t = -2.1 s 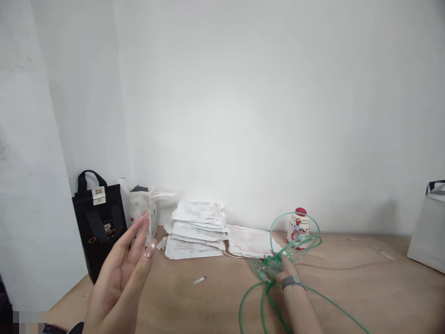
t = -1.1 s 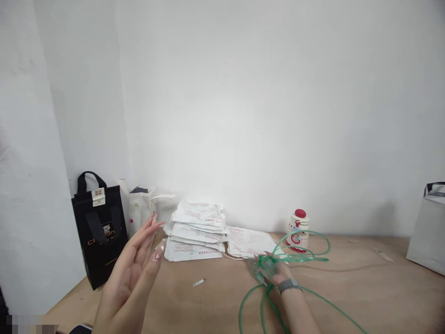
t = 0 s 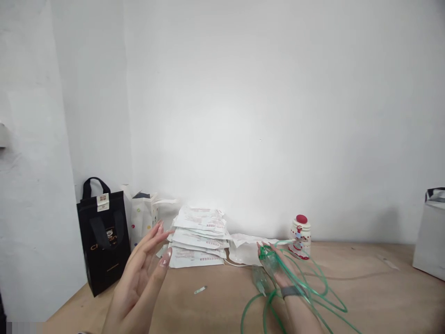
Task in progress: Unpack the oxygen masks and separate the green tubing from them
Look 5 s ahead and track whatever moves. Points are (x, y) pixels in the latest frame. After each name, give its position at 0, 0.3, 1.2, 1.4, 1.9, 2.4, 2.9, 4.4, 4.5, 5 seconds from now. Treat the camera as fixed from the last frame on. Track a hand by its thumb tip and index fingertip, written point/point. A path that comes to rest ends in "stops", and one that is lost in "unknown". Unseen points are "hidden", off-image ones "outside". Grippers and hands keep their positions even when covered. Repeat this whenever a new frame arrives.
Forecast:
oxygen mask with coiled green tubing: (284, 269) (298, 262) (280, 271) (280, 267) (266, 280) (258, 292) (260, 247) (271, 265) (273, 267) (266, 266)
white packaging pouch with red print: (256, 243) (263, 227) (209, 264) (208, 267) (201, 278) (178, 275) (193, 289) (192, 298) (192, 298) (195, 309)
left hand: (168, 252)/(172, 233) (169, 250)/(169, 232) (203, 259)/(200, 257) (202, 257)/(198, 256) (196, 249)/(193, 248) (175, 239)/(172, 251) (197, 266)/(191, 273) (201, 269)/(194, 270) (200, 267)/(195, 268) (202, 282)/(199, 281)
right hand: (265, 242)/(265, 239) (274, 235)/(269, 228) (252, 267)/(240, 260) (253, 262)/(240, 257) (251, 275)/(243, 278) (263, 266)/(264, 271) (264, 238)/(272, 252) (282, 261)/(276, 252) (285, 263)/(280, 254) (275, 238)/(280, 258)

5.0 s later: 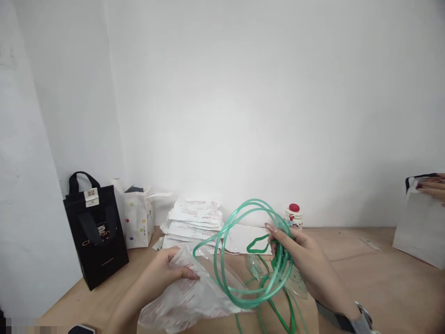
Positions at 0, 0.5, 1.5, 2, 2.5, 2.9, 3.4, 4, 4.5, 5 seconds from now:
oxygen mask with coiled green tubing: (261, 253) (255, 244) (250, 245) (248, 246) (247, 245) (254, 242) (248, 241) stops
white packaging pouch with red print: (191, 297) (198, 291) (207, 281) (208, 285) (213, 280) (220, 283) stops
left hand: (198, 271)/(195, 271) (201, 264)/(198, 263) (213, 259)/(214, 259) (214, 268)/(216, 260) (213, 265)/(217, 254) (217, 273)/(216, 266) (218, 270)/(223, 262) (219, 269)/(222, 251) (218, 269)/(221, 255) (218, 269)/(222, 255)
right hand: (270, 226)/(274, 245) (266, 229)/(274, 247) (252, 234)/(252, 244) (258, 231)/(256, 243) (260, 228)/(259, 244) (271, 230)/(264, 231) (265, 228)/(261, 238) (262, 229)/(260, 240) stops

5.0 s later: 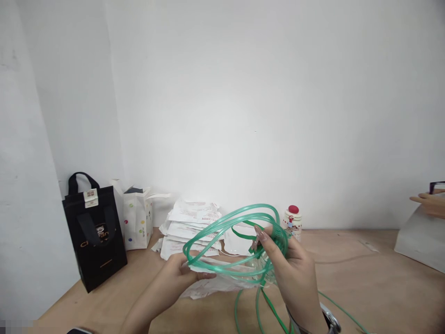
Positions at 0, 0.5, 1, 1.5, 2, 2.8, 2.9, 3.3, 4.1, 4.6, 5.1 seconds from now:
oxygen mask with coiled green tubing: (245, 244) (244, 244) (244, 245) (248, 242) (249, 243) (248, 254) (248, 250) (247, 250) (235, 252) stops
white packaging pouch with red print: (218, 282) (217, 282) (216, 282) (210, 281) (197, 292) (198, 296) (202, 295) (208, 293) (198, 292) stops
left hand: (217, 271)/(220, 257) (216, 270)/(219, 253) (216, 273)/(220, 261) (205, 260)/(204, 264) (201, 253)/(195, 265) (202, 253)/(189, 273) (209, 258)/(199, 276) (217, 268)/(217, 273) (206, 265)/(203, 276) (204, 265)/(197, 277) (203, 264)/(198, 275)
right hand: (259, 231)/(258, 242) (260, 232)/(259, 243) (260, 231)/(258, 244) (262, 232)/(264, 244) (262, 233)/(270, 247) (258, 241)/(255, 244) (254, 240)/(252, 247) (249, 237)/(247, 243) (240, 246)/(239, 255) stops

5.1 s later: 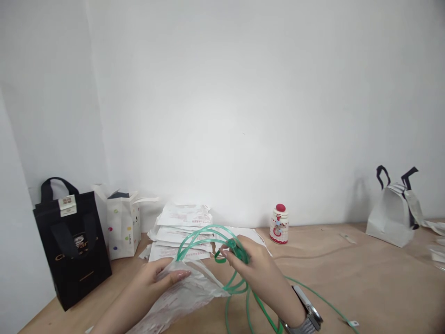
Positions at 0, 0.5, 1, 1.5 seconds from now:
white packaging pouch with red print: (181, 297) (186, 294) (197, 291) hidden
left hand: (189, 268)/(184, 280) (191, 267)/(189, 277) (196, 274)/(196, 279) unknown
right hand: (225, 247)/(225, 258) (226, 247)/(224, 256) (232, 251)/(236, 263) (229, 251)/(233, 261)

